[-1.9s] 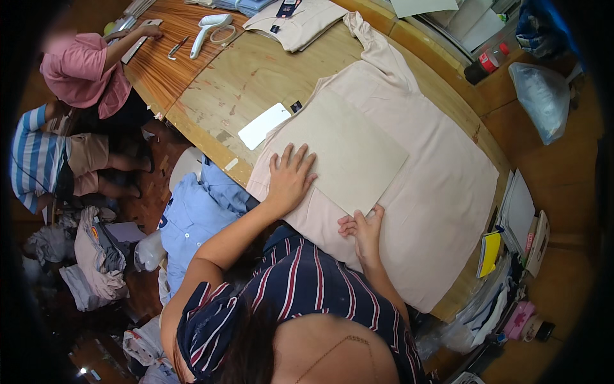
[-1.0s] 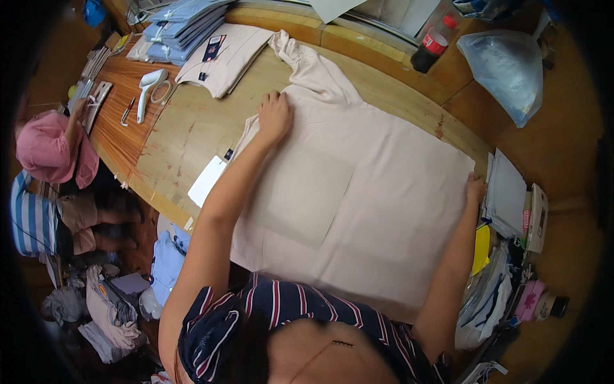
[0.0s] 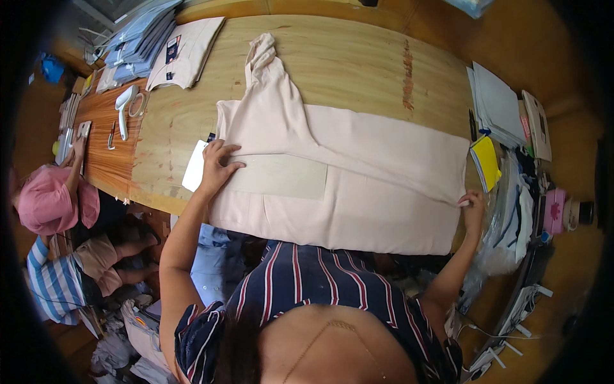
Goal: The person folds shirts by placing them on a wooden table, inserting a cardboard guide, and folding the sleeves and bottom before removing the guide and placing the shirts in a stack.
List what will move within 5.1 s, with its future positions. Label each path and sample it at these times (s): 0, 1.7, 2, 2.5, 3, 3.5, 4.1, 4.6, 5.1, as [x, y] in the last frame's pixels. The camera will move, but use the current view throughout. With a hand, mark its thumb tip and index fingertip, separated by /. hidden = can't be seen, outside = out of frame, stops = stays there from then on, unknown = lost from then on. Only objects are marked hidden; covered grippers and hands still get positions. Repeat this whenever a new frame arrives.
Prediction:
pale pink long-sleeved shirt: [336, 178] [339, 170] [340, 173] [340, 173] [346, 190] [343, 163] [354, 163] [357, 154] [326, 166]
left hand: [242, 168]/[236, 147] [247, 127]/[242, 116] [229, 161]/[222, 158] [265, 221]/[262, 206] [188, 238]/[198, 204] [213, 103]/[227, 99] [288, 123]/[287, 99] [344, 205]/[363, 186] [246, 200]/[241, 189]
right hand: [464, 204]/[462, 199] [411, 154]/[409, 150] [444, 201]/[446, 202] [426, 254]/[428, 246] [444, 251]/[453, 248] [463, 184]/[468, 176] [461, 189]/[470, 170] [440, 184]/[454, 165] [255, 164]/[233, 158]

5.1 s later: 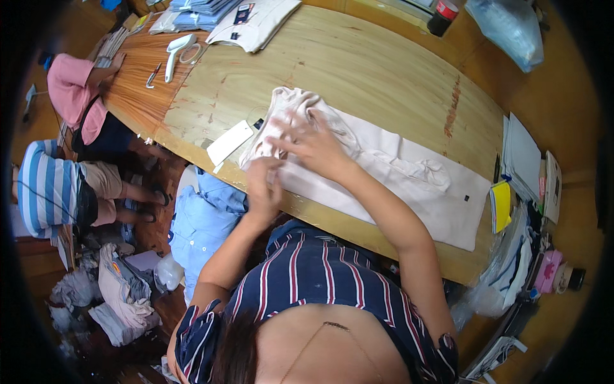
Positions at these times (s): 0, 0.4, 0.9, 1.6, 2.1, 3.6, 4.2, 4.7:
pale pink long-sleeved shirt: [365, 168] [348, 166] [351, 164] [375, 173] [351, 168] [328, 157] [323, 159] [333, 171]
left hand: [284, 177]/[284, 163] [264, 163]/[264, 143] [259, 159]/[259, 136] [282, 176]/[286, 138] [320, 172]/[326, 143] [401, 235]/[418, 204] [418, 199]/[412, 191] [273, 172]/[270, 169]
right hand: [303, 144]/[284, 131] [373, 40]/[377, 45] [367, 36]/[369, 28] [445, 223]/[442, 215] [437, 235]/[448, 240] [430, 153]/[433, 148] [454, 183]/[456, 170] [335, 112]/[341, 105]

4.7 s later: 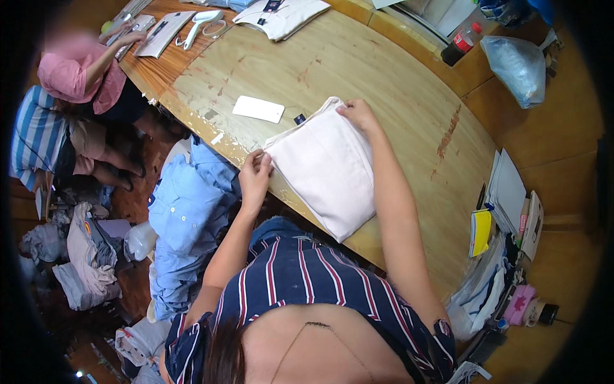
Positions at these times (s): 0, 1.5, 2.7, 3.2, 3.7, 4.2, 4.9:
pale pink long-sleeved shirt: [324, 168] [375, 156] [358, 157] [391, 122] [377, 162] [364, 164] [363, 153]
left hand: [269, 154]/[265, 151] [386, 190]/[397, 170] [321, 121]/[310, 103] [338, 126]/[351, 114] [357, 192]/[372, 179] [336, 166]/[331, 141] [318, 170]/[300, 148]
right hand: [338, 111]/[344, 107] [389, 209]/[394, 209] [375, 109]/[382, 96] [438, 159]/[440, 150] [405, 199]/[406, 191] [423, 170]/[425, 171] [377, 196]/[372, 182]

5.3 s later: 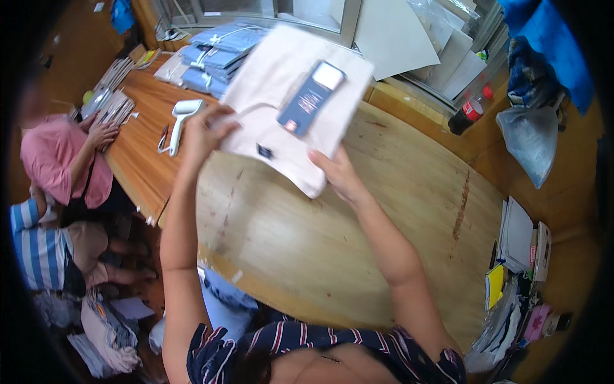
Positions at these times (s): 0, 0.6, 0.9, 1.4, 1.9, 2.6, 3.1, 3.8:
pale pink long-sleeved shirt: [296, 104] [281, 100] [296, 97] hidden hidden hidden [289, 107] [289, 107]
left hand: [237, 125]/[232, 114] [235, 107]/[228, 100] [247, 96]/[241, 88] [359, 152]/[355, 131] [439, 379]/[459, 368] outside outside [292, 276]/[284, 249]
right hand: [310, 155]/[313, 135] [288, 125]/[298, 117] [300, 139]/[325, 120] outside outside outside outside outside

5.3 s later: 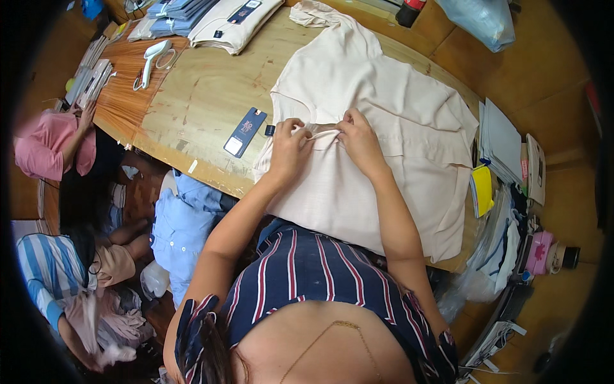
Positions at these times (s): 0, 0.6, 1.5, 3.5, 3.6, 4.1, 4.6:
pale pink long-sleeved shirt: [365, 149] [373, 155] [369, 156] outside [357, 60] [337, 135] [335, 140]
black pen: [474, 154] [474, 154] [474, 154] [474, 154] [474, 154] [474, 154] [475, 137]
left hand: [313, 142]/[309, 136] [312, 135]/[310, 131] [305, 138]/[301, 117] unknown
right hand: [341, 137]/[338, 130] [351, 142]/[351, 135] [376, 142]/[389, 123] [589, 217]/[593, 202] [551, 230]/[554, 219] [472, 182]/[471, 177] [467, 141]/[469, 134]

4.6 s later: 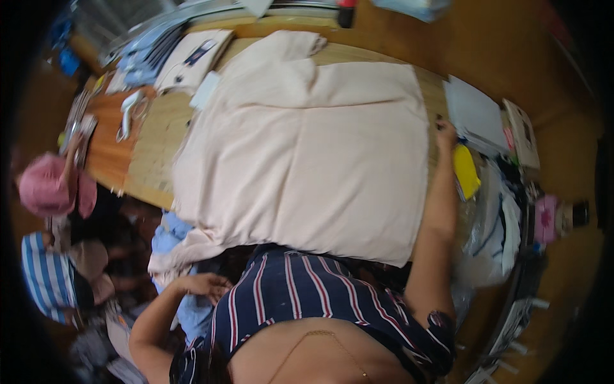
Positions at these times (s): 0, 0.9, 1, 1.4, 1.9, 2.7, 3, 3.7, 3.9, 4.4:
pale pink long-sleeved shirt: [302, 158] [311, 155] [310, 158] [308, 160] [310, 164] [321, 164] stops
cardboard folding sheet: hidden hidden hidden hidden hidden [481, 116] [476, 113] [370, 107] [266, 130] [231, 151]
left hand: [225, 287]/[229, 286] [204, 174]/[200, 159] [220, 153]/[216, 136] [186, 126]/[181, 123] [218, 149]/[212, 136] [245, 97]/[243, 80] [295, 167]/[301, 141] [204, 183]/[195, 168] [198, 159]/[198, 149] [230, 172]/[225, 155]
right hand: [438, 129]/[439, 122] [432, 224]/[446, 214] [413, 211]/[424, 198] [413, 211]/[421, 200] [414, 213]/[422, 204] [452, 114]/[457, 112] [457, 136]/[472, 130] [438, 150]/[439, 138] [327, 162]/[335, 152] [275, 182]/[296, 157]

